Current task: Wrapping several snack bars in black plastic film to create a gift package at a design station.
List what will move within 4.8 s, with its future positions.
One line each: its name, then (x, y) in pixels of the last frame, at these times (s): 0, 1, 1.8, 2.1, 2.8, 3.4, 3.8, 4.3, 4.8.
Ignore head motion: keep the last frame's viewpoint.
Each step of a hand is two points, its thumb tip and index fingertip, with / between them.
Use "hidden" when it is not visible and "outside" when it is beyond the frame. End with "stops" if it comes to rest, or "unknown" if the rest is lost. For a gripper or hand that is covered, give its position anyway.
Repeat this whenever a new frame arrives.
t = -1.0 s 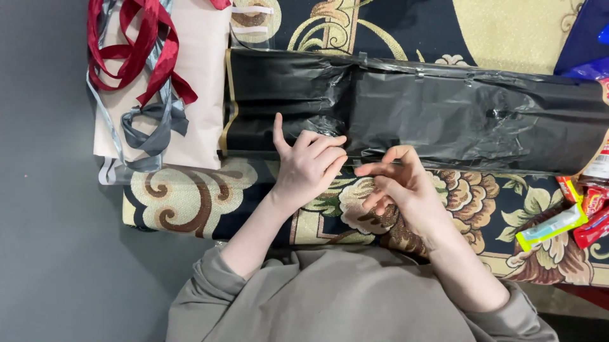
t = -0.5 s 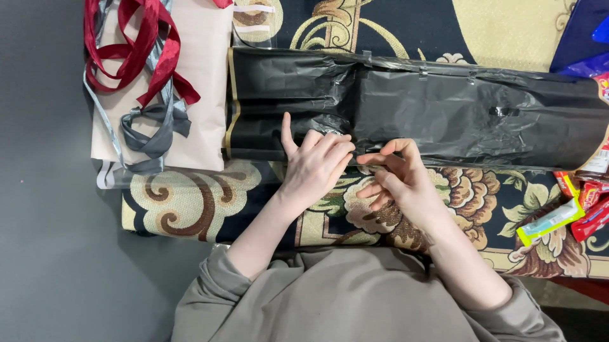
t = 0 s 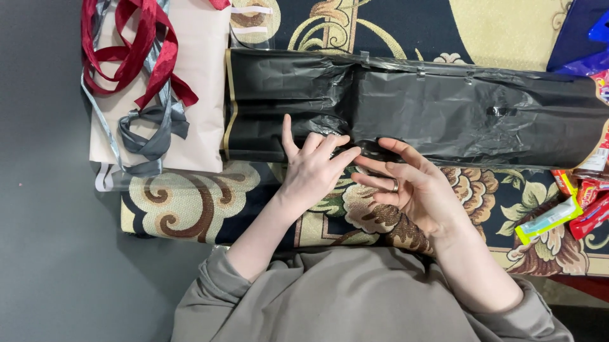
black film-wrapped snack package: (414, 110) (416, 113) (404, 116) (405, 114) (408, 117) (406, 117) (405, 115) (404, 115) (400, 116)
left hand: (346, 152)/(356, 149) (359, 152)/(356, 153) (448, 158)/(448, 152) (450, 157)/(448, 154) (455, 152)/(448, 158) (454, 152)/(449, 157) (450, 159)/(450, 156) (449, 155)/(448, 152) (448, 156)/(445, 152)
right hand: (389, 168)/(382, 142) (463, 165)/(464, 154) (481, 165)/(483, 163) (466, 158)/(468, 157) outside (595, 70)/(591, 76) outside (466, 161)/(457, 159) (446, 158)/(448, 155)

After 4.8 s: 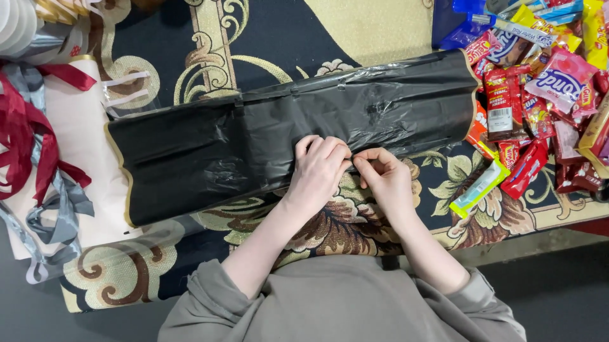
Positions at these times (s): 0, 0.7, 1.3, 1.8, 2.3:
black film-wrapped snack package: (298, 135) (299, 134) (281, 147) (317, 144) (326, 145)
left hand: (351, 161)/(345, 159) (318, 213)/(314, 203) (273, 211)/(265, 181) (361, 192)/(339, 143) (306, 177)/(289, 141)
right hand: (355, 161)/(357, 157) (327, 189)/(299, 118) (326, 188)/(295, 124) (358, 150)/(330, 133) (377, 121)/(366, 104)

